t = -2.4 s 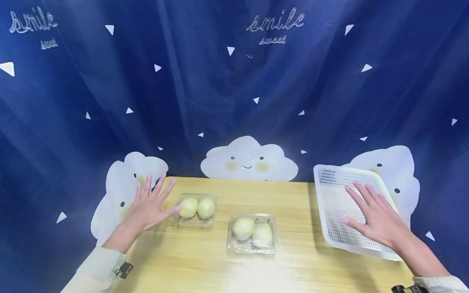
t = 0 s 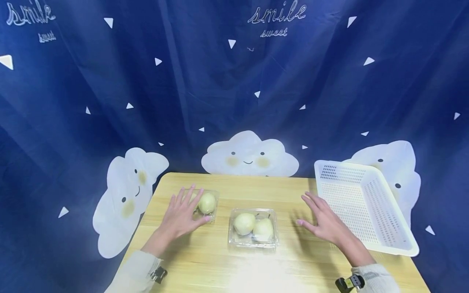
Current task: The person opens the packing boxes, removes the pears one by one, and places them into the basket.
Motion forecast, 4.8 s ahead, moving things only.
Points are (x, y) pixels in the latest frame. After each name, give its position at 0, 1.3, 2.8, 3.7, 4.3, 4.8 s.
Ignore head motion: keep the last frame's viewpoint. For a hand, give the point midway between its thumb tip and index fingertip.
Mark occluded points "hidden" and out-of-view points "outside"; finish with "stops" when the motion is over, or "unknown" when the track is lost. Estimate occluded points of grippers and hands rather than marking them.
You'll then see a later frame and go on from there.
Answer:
left hand: (204, 204) (215, 213) (222, 226) (228, 229) (229, 232) (230, 234)
right hand: (300, 210) (289, 218) (277, 236) (275, 238) (275, 238) (276, 233)

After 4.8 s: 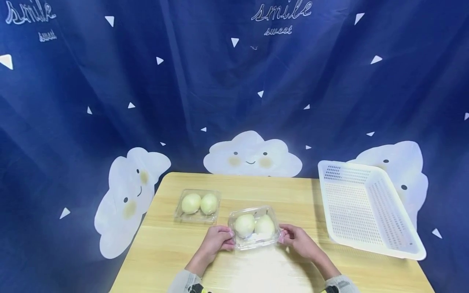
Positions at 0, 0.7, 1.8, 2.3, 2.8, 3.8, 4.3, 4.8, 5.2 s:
left hand: (232, 235) (235, 238) (237, 239) (239, 239) (241, 238) (243, 239) stops
right hand: (279, 234) (278, 229) (278, 225) (277, 225) (275, 226) (271, 228) (268, 230) stops

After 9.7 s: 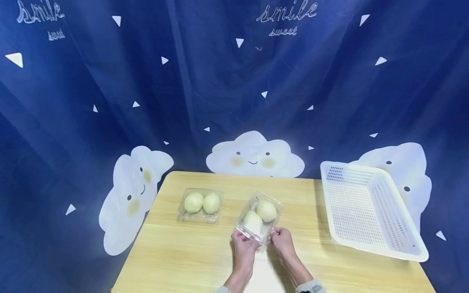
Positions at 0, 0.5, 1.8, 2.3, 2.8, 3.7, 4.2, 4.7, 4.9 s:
right hand: (270, 234) (269, 232) (275, 227) (276, 223) (273, 227) (268, 231) (274, 230) (270, 233) (267, 236)

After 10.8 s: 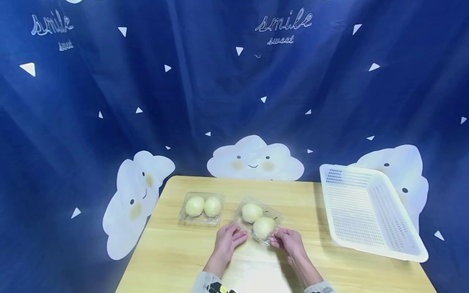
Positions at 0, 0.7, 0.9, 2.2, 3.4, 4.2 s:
right hand: (273, 233) (279, 228) (279, 223) (279, 201) (278, 204) (278, 206)

